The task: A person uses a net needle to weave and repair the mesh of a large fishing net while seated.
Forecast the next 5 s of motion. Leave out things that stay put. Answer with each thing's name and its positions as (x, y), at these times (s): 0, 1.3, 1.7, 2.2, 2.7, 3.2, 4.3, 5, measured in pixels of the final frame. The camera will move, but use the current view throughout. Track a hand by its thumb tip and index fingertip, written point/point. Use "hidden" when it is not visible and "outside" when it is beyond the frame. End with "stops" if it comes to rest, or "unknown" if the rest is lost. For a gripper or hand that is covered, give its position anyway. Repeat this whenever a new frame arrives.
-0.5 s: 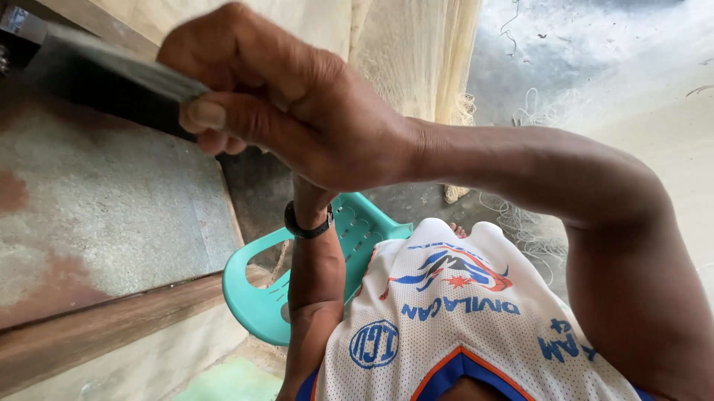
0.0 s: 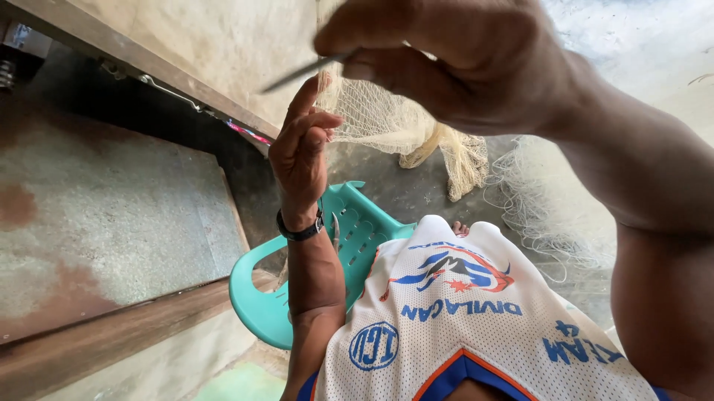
gray net needle: (340, 56) (379, 67) (368, 82) (354, 123) (346, 143) (517, 134) (404, 100) (416, 95)
cream fishing net: (390, 115) (368, 31) (373, 19) (394, 31) (404, 39) (398, 58) (405, 48) (389, 59)
left hand: (316, 135)/(339, 125) (299, 113)/(312, 94) (295, 106)/(311, 89) (321, 98)/(338, 87) (335, 98)/(345, 88) (340, 107)/(340, 87) (351, 125)/(340, 102) (361, 132)/(345, 113)
right hand: (368, 63)/(349, 37) (361, 85)/(349, 77) (358, 100)/(347, 87) (366, 167)/(338, 143) (333, 176)/(322, 154) (524, 135)/(523, 129) (385, 111)/(412, 117) (391, 109)/(428, 114)

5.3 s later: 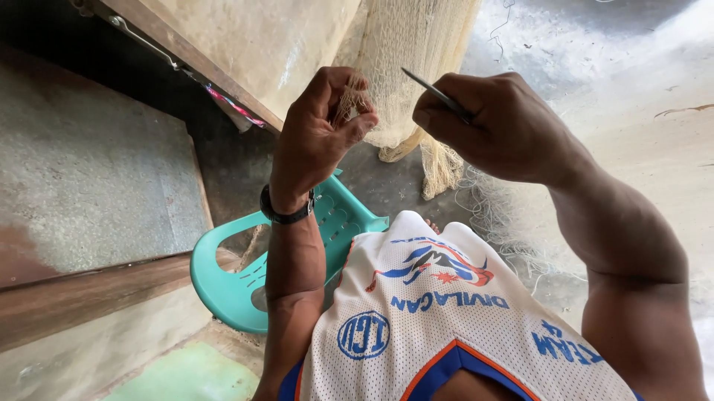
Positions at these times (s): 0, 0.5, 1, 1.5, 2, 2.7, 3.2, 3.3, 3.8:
gray net needle: (448, 101) (445, 139) (445, 165) (464, 169) (471, 170) (472, 190) (474, 166) (461, 178) (388, 192)
cream fishing net: (413, 56) (410, 69) (422, 64) (431, 58) (429, 54) (434, 57) (431, 48) (437, 48) (448, 60)
left hand: (375, 119)/(361, 88) (374, 118)/(361, 88) (382, 129)/(376, 101) (380, 109)/(381, 113) (384, 103)/(381, 118) (394, 103)/(389, 115) (393, 124)/(372, 106) (405, 129)/(388, 112) (400, 119)/(395, 114)
right hand: (426, 111)/(442, 125) (419, 148)/(427, 159) (415, 173)/(411, 172) (430, 180)/(425, 181) (441, 181)/(433, 182) (443, 191)/(429, 188) (444, 184)/(432, 172) (437, 197)/(421, 177) (391, 200)/(373, 162)

